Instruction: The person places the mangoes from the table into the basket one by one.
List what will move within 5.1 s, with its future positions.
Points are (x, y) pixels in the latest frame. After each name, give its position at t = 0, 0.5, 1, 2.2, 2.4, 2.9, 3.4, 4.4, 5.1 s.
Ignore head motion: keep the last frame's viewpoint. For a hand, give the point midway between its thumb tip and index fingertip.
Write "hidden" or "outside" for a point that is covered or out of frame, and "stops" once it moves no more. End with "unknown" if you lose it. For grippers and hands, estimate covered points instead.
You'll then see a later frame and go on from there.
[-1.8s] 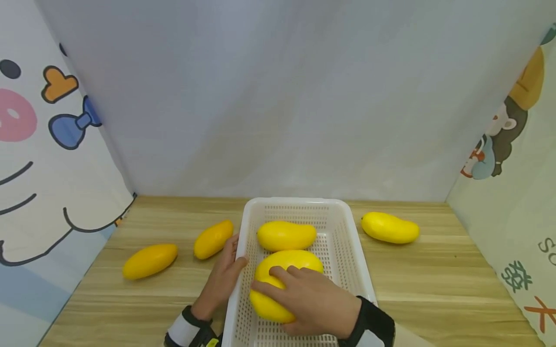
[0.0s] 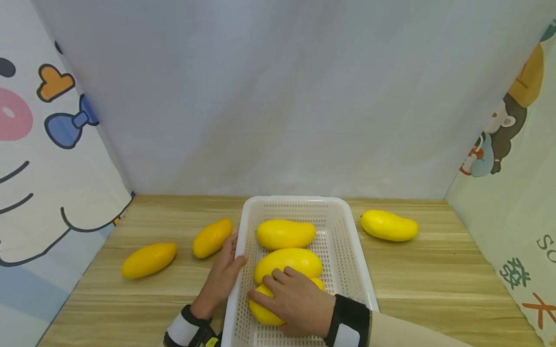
right hand: (261, 305) (261, 305) (261, 307) (260, 306) (259, 302) (258, 289) (260, 280) unknown

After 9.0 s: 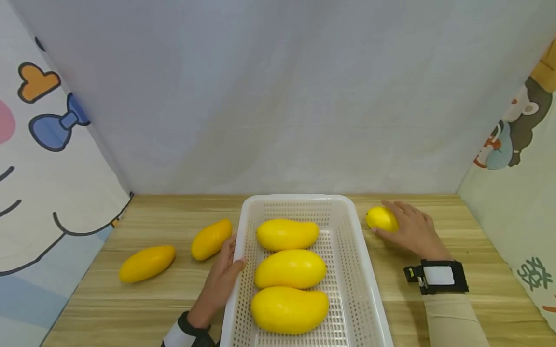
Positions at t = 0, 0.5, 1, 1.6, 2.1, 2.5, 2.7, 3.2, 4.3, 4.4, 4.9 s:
yellow mango: (394, 223) (393, 225) (390, 229) (390, 230) (390, 227) (392, 222) (392, 219) (393, 215) (383, 222) (381, 223) (372, 228)
right hand: (369, 214) (370, 217) (370, 220) (369, 220) (370, 218) (373, 214) (373, 212) (375, 207) (365, 211) (362, 212) (353, 218)

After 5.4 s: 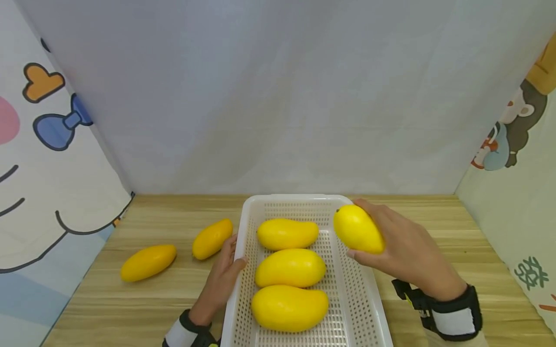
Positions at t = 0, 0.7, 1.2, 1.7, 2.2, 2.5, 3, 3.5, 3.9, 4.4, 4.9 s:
yellow mango: (361, 231) (349, 237) (346, 238) (340, 242) (329, 241) (323, 237) (312, 229) (306, 230) (304, 229) (303, 226) (303, 223)
right hand: (344, 223) (333, 229) (330, 231) (324, 234) (313, 235) (309, 230) (299, 223) (293, 223) (291, 222) stops

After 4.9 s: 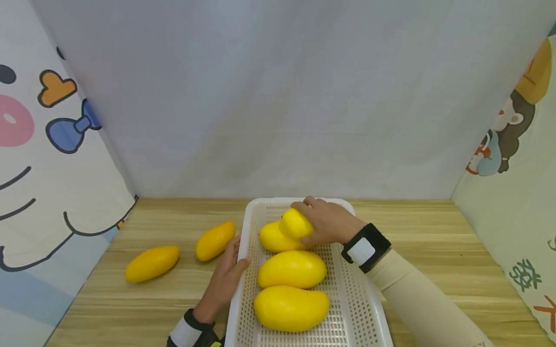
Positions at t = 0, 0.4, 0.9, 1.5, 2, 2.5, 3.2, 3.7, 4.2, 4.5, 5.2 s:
right hand: (292, 220) (292, 219) (292, 217) (291, 216) (291, 215) (292, 215) (307, 211) (323, 213) (333, 217) (338, 219) (350, 219)

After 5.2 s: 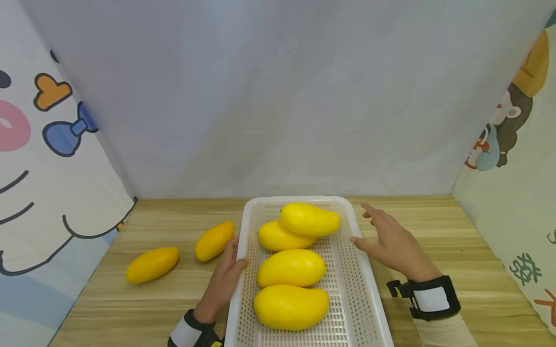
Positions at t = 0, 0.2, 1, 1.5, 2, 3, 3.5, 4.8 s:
left hand: (246, 239) (246, 240) (245, 240) (245, 240) (245, 239) (245, 239) (230, 230) (222, 224)
right hand: (349, 217) (351, 218) (351, 222) (337, 231) stops

